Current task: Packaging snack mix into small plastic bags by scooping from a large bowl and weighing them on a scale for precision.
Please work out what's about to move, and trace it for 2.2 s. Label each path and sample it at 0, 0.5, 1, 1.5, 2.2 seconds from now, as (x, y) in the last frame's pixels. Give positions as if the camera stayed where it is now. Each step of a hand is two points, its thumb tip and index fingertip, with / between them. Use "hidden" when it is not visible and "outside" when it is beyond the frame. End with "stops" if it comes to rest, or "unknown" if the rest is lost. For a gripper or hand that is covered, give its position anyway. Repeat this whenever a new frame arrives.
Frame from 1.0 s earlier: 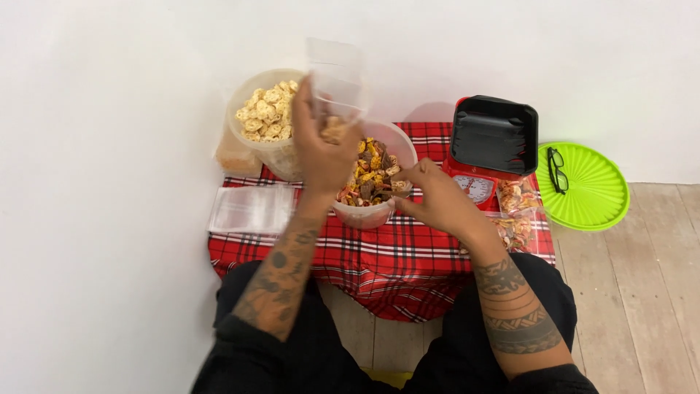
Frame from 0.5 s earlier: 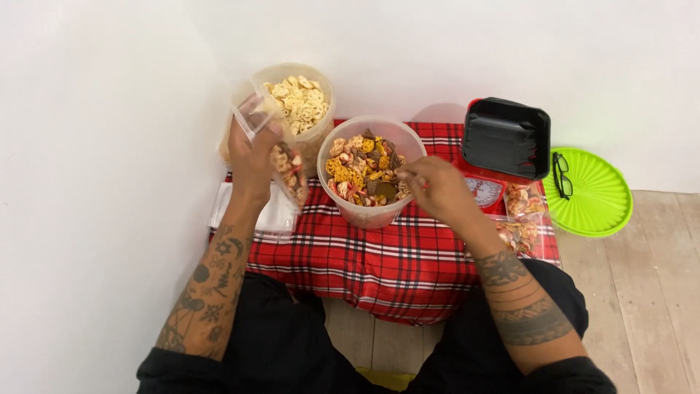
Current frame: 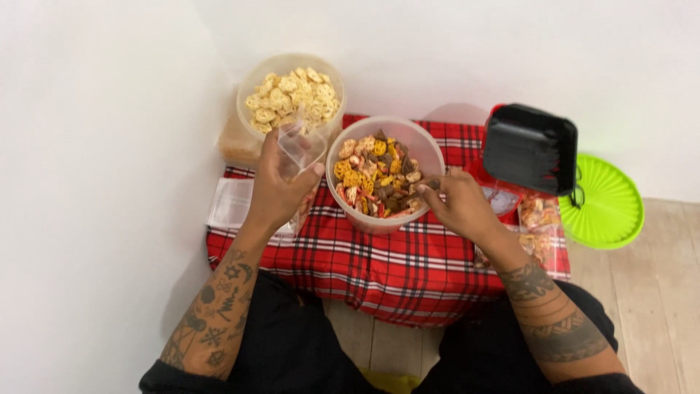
small clear plastic bag of snack mix: (302, 170) (313, 174) (326, 175) (348, 186) (360, 191)
metal spoon: (422, 187) (403, 194) (425, 163) (378, 186) (389, 197)
left hand: (324, 170)/(298, 125) (342, 177)/(317, 131) (344, 201)/(318, 141) (360, 219)/(342, 156) (373, 228)/(358, 161)
right hand: (422, 192)/(421, 191) (400, 196)/(407, 199) (458, 149)/(445, 147) (395, 182)/(395, 178) (388, 201)/(381, 198)

